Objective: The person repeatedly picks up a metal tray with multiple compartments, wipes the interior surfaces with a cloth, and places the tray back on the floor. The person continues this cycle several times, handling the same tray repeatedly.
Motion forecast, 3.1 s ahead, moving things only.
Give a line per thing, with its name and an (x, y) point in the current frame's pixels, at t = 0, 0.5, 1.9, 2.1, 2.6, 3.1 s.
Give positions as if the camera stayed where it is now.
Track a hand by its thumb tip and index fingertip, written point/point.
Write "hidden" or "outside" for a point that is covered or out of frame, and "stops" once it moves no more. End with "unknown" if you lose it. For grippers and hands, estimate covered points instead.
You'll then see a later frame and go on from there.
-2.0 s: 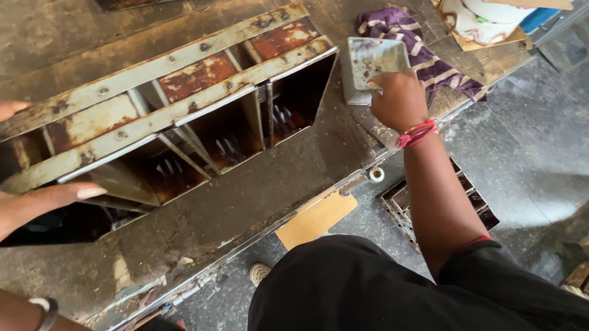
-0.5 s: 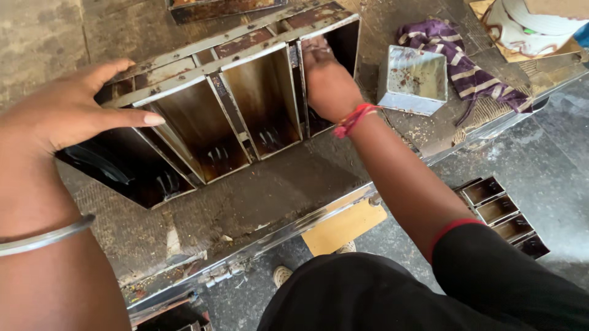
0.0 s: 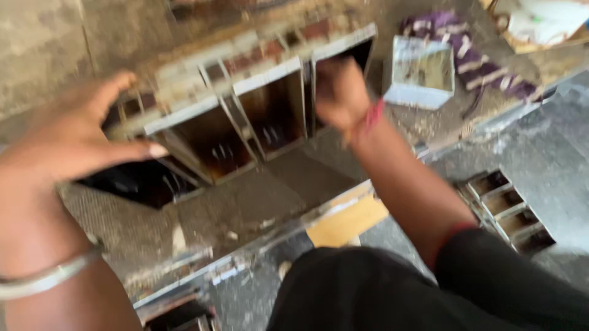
four-compartment metal loaf tray: (230, 110) (224, 104) (230, 94) (230, 94) (222, 79) (220, 83)
left hand: (163, 154)/(130, 77) (153, 136)/(117, 59) (170, 122)/(127, 51) (182, 136)/(135, 64) (169, 91)/(125, 47) (157, 70)/(126, 49)
right hand: (318, 63)/(308, 56) (285, 116)/(274, 92) (220, 126)/(193, 90) (232, 145)/(219, 116) (204, 184)/(181, 163) (179, 177)/(171, 160)

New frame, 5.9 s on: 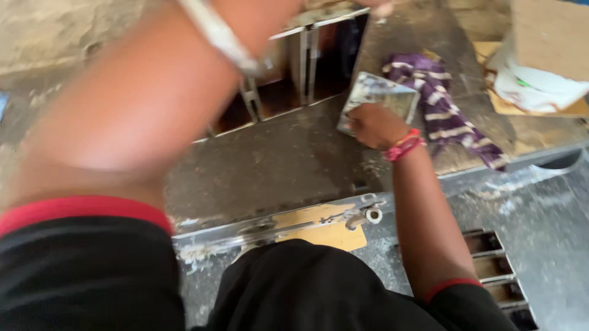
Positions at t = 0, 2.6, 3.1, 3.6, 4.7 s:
four-compartment metal loaf tray: (262, 64) hidden (213, 99) (219, 101) (216, 104)
right hand: (349, 125)/(352, 122) (146, 141)/(167, 122) (143, 148)/(161, 125) (221, 140)/(237, 145) (234, 164)/(268, 144)

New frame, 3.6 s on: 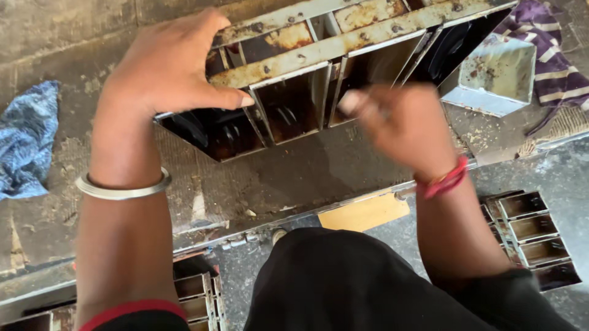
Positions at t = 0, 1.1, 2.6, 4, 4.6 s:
four-compartment metal loaf tray: (327, 74) (307, 76) (306, 78) (316, 80) (314, 78)
left hand: (240, 103)/(222, 25) (221, 113)/(209, 41) (226, 111)/(221, 52) (239, 108)/(220, 34) (237, 109)/(220, 33)
right hand: (336, 119)/(346, 123) (336, 144)/(361, 118) (483, 96)/(504, 76) (490, 106)/(477, 111) (530, 61)/(521, 85)

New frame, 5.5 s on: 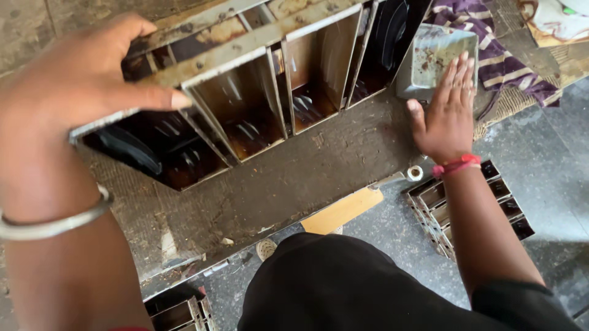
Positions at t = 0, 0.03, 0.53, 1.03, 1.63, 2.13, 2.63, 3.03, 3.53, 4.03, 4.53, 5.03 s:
four-compartment metal loaf tray: (262, 83) (261, 84) (248, 79) (250, 93) (261, 104) (262, 107) stops
left hand: (186, 109)/(157, 48) (184, 102)/(160, 46) (191, 53)/(184, 21) (175, 117)/(161, 75) (186, 141)/(169, 82) (193, 144)/(178, 80) (193, 147)/(177, 80) (194, 149)/(177, 82) stops
right hand: (412, 99)/(459, 60) (408, 105)/(455, 66) (443, 139)/(428, 136) (431, 133)/(444, 139) (432, 119)/(437, 117) (425, 132)/(427, 127) (432, 145)/(422, 143) (434, 142)/(429, 153) (409, 144)/(415, 138) (407, 144)/(409, 144) (408, 137)/(407, 138) (422, 129)/(416, 151)

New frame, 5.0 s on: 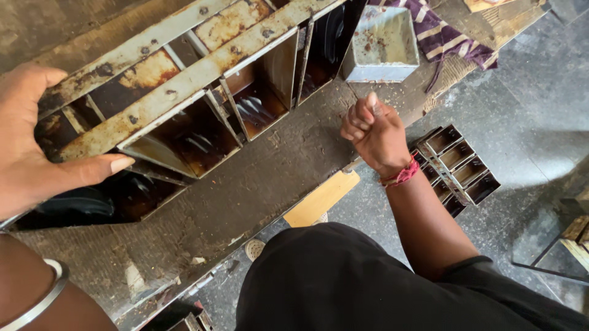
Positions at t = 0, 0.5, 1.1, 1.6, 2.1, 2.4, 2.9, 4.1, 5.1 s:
four-compartment metal loaf tray: (198, 104) (197, 103) (199, 102) (196, 103) (197, 102) (194, 101) (194, 101) (193, 90) (187, 92)
left hand: (124, 163)/(82, 88) (121, 160)/(83, 87) (121, 161)/(82, 90) (122, 163)/(80, 83) (122, 163)/(76, 84) (119, 160)/(74, 79) (121, 159)/(84, 90) (116, 151)/(84, 84) (102, 162)/(44, 60)
right hand: (374, 97)/(372, 121) (355, 109)/(359, 105) (368, 105)/(369, 117) (391, 89)/(384, 127) (373, 109)/(373, 111) (441, 53)/(414, 71) (441, 70)/(411, 57) (436, 35)/(401, 15) (375, 99)/(380, 77)

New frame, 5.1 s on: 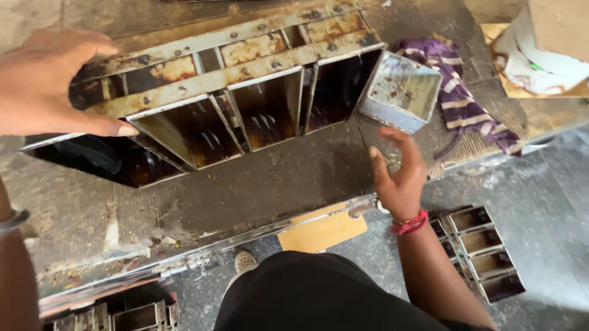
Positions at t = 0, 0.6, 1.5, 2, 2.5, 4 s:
four-compartment metal loaf tray: (214, 99) (198, 125) (235, 321) outside outside (554, 327)
left hand: (125, 133)/(114, 48) (245, 101)/(193, 28) (252, 227)/(250, 207) (306, 326)/(290, 286) (433, 306)/(408, 290) (483, 305)/(461, 284)
right hand: (376, 152)/(385, 134) (386, 211)/(391, 194) outside outside outside outside

